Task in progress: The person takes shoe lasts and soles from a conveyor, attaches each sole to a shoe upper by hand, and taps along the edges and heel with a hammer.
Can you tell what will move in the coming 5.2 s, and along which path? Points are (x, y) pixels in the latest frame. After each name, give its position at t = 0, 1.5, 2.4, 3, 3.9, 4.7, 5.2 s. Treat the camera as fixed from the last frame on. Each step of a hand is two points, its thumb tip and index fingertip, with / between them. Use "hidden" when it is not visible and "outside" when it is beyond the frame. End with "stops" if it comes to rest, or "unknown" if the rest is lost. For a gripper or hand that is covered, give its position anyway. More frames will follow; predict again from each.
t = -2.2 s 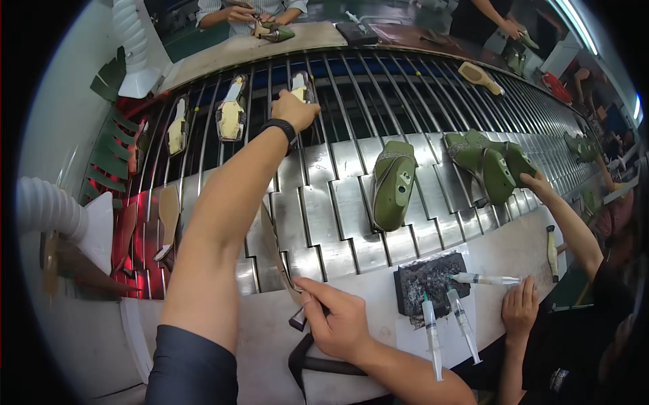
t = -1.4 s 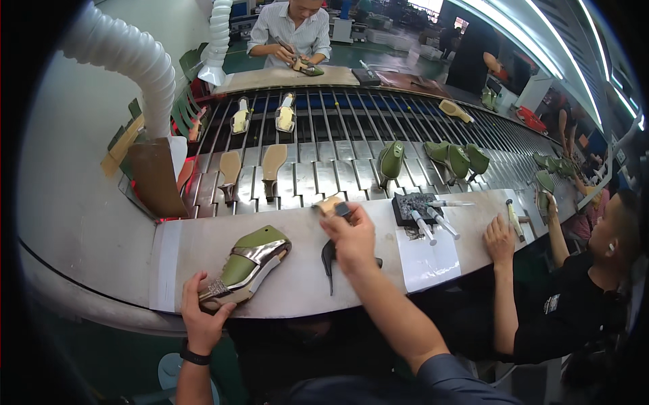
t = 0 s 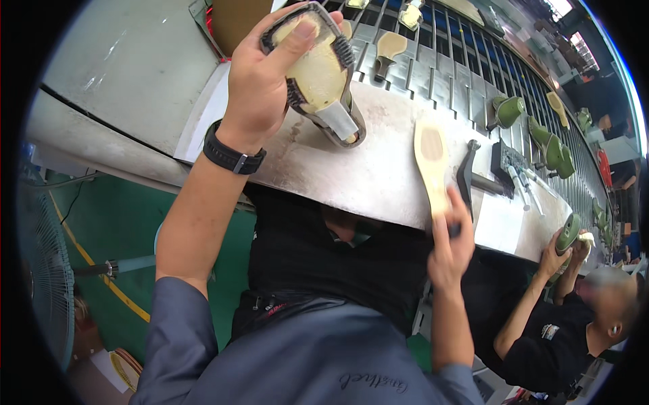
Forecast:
green shoe last with silver upper: (319, 81) hidden (437, 156) (390, 189) (414, 186) (422, 132) (363, 204)
tan sole with heel: (434, 172) (405, 214) (439, 226) (408, 246) (459, 190) (410, 216) (329, 240)
right hand: (439, 213)/(440, 213) (401, 231)/(377, 235) (440, 233)/(409, 228) (387, 259)/(383, 278) (472, 184)/(436, 176) (424, 240)/(402, 236) (346, 247)/(358, 250)

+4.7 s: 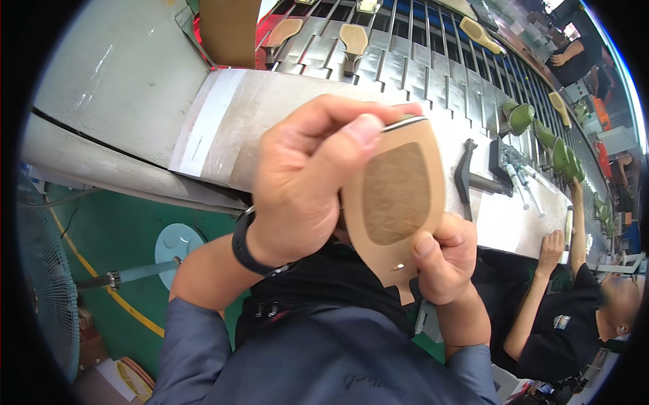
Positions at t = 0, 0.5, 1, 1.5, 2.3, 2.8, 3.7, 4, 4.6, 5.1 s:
green shoe last with silver upper: (398, 125) (348, 199) (356, 173) (367, 174) (368, 207) (380, 210) (378, 209) (372, 193) (386, 194) (390, 194)
tan sole with heel: (393, 208) (317, 233) (314, 185) (326, 185) (393, 205) (403, 225) (400, 216) (394, 200) (411, 199) (417, 204)
left hand: (357, 118)/(396, 104) (309, 143)/(314, 149) (322, 63)/(337, 92) (323, 59)/(345, 94) (349, 92)/(383, 121) (388, 112)/(415, 147) (417, 109)/(426, 147) (426, 117)/(430, 129) (428, 101)/(436, 131) (433, 120)/(432, 124)
right hand: (411, 232)/(390, 230) (336, 243)/(348, 245) (338, 228)/(346, 227) (356, 216)/(364, 222) (400, 261)/(407, 230) (429, 209)/(432, 187) (422, 180)/(426, 163) (420, 157)/(424, 137) (413, 147)/(438, 151) (417, 151)/(420, 131)

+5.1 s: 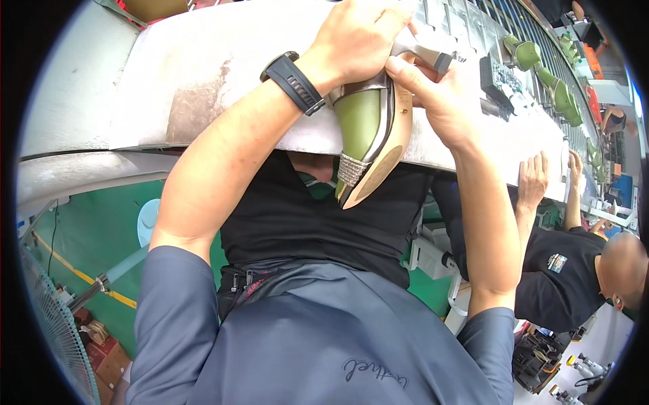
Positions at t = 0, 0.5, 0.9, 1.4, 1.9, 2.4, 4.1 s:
green shoe last with silver upper: (360, 116) (363, 116) (360, 116) (365, 101) (368, 92) (347, 94) (387, 74)
tan sole with heel: (398, 127) (395, 135) (397, 110) (368, 86) (349, 127) (338, 142) (404, 82)
left hand: (409, 21)/(407, 29) (405, 18)/(411, 29) (408, 5)/(407, 28) (331, 103)/(297, 56) (344, 154)/(350, 91) (353, 158)/(347, 100) (382, 100)/(415, 41)
right hand: (390, 58)/(392, 37) (387, 69)/(395, 55) (379, 109)/(396, 74) (388, 92)/(404, 50) (378, 112)/(387, 77) (362, 127)/(370, 76) (447, 86)/(441, 73)

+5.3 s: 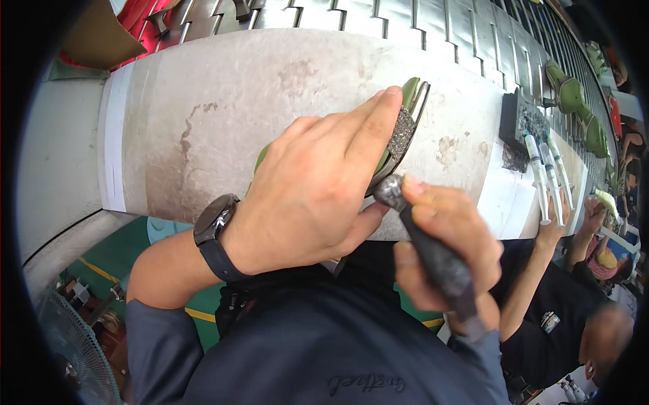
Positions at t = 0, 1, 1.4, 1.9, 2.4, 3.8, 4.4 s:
green shoe last with silver upper: (385, 152) (357, 156) (351, 156) (355, 243) (236, 288) (266, 165) (258, 170)
tan sole with heel: (408, 147) (375, 187) (365, 178) (425, 252) (397, 331) (309, 175) (303, 187)
dark cobbler's hammer: (438, 258) (375, 294) (460, 206) (505, 355) outside (389, 256) (344, 346)
left hand: (372, 191)/(404, 85) (350, 169)/(352, 114) (358, 184)/(350, 99) (411, 274)/(552, 114) (385, 299)/(491, 340) (313, 226)/(289, 217) (296, 228)/(291, 214)
right hand: (394, 231)/(418, 205) (353, 255)/(354, 238) (425, 199)/(423, 173) (499, 359)/(528, 302) outside (362, 247)/(358, 218) (321, 311)/(314, 295)

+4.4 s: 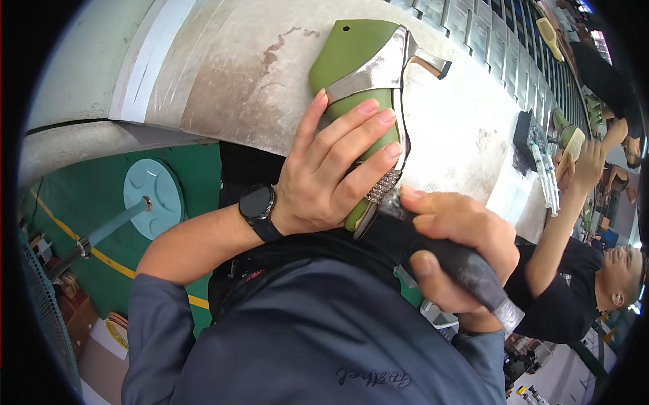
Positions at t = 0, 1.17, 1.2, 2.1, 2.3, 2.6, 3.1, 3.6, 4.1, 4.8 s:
green shoe last with silver upper: (363, 101) (368, 115) (368, 117) (364, 102) (365, 96) (374, 94) (377, 87) (336, 117) (526, 51) (523, 53)
tan sole with heel: (407, 127) (406, 105) (405, 106) (403, 127) (405, 122) (414, 125) (414, 118) (310, 169) (507, 59) hidden
dark cobbler's hammer: (456, 265) (483, 131) (484, 129) (481, 120) (530, 193) (493, 199) (497, 179) (475, 141) stops
left hand: (376, 168)/(396, 145) (381, 181)/(394, 164) (382, 183)/(394, 165) (380, 171)/(390, 158) (376, 167)/(388, 151) (385, 173)/(397, 143) (388, 183)/(398, 133) (162, 131)/(235, 75) (292, 99)/(288, 72) (287, 89)/(286, 58)
right hand: (409, 247)/(422, 219) (467, 106)/(456, 100) (467, 107)/(457, 101) (453, 103)/(444, 102) (543, 193)/(525, 163) (459, 179)/(458, 160) (458, 155)/(464, 129) (469, 154)/(401, 132) (531, 42)/(521, 43) (467, 16)/(470, 5)

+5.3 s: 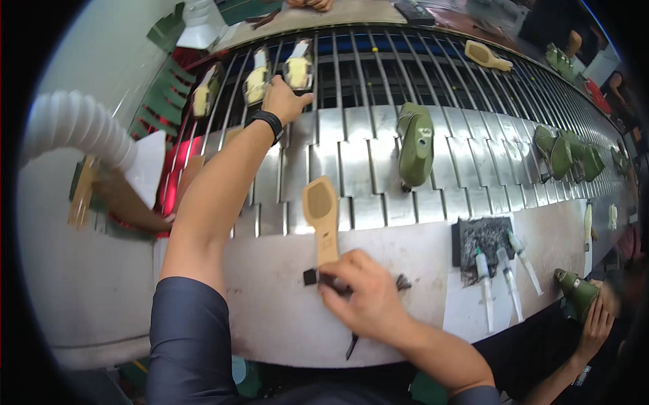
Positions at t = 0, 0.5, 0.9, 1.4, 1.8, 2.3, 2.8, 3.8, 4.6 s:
tan sole with heel: (323, 225) (321, 224) (314, 286) (283, 323) (247, 351) (261, 342) (314, 376) outside outside
green shoe last with silver upper: (299, 69) (282, 87) (204, 312) (209, 335) (205, 345) (206, 349) (164, 390) outside outside
left hand: (310, 94)/(274, 77) (287, 109)/(259, 83) (221, 310)/(177, 278) (233, 320)/(201, 307) (234, 325)/(204, 313) (227, 328)/(202, 319) (136, 354)/(126, 328) outside outside
right hand: (325, 284)/(323, 268) (319, 277)/(323, 259) (306, 288)/(307, 274) (338, 312)/(348, 293) (306, 305)/(323, 329) (313, 301)/(326, 298) (385, 385)/(377, 369) outside outside

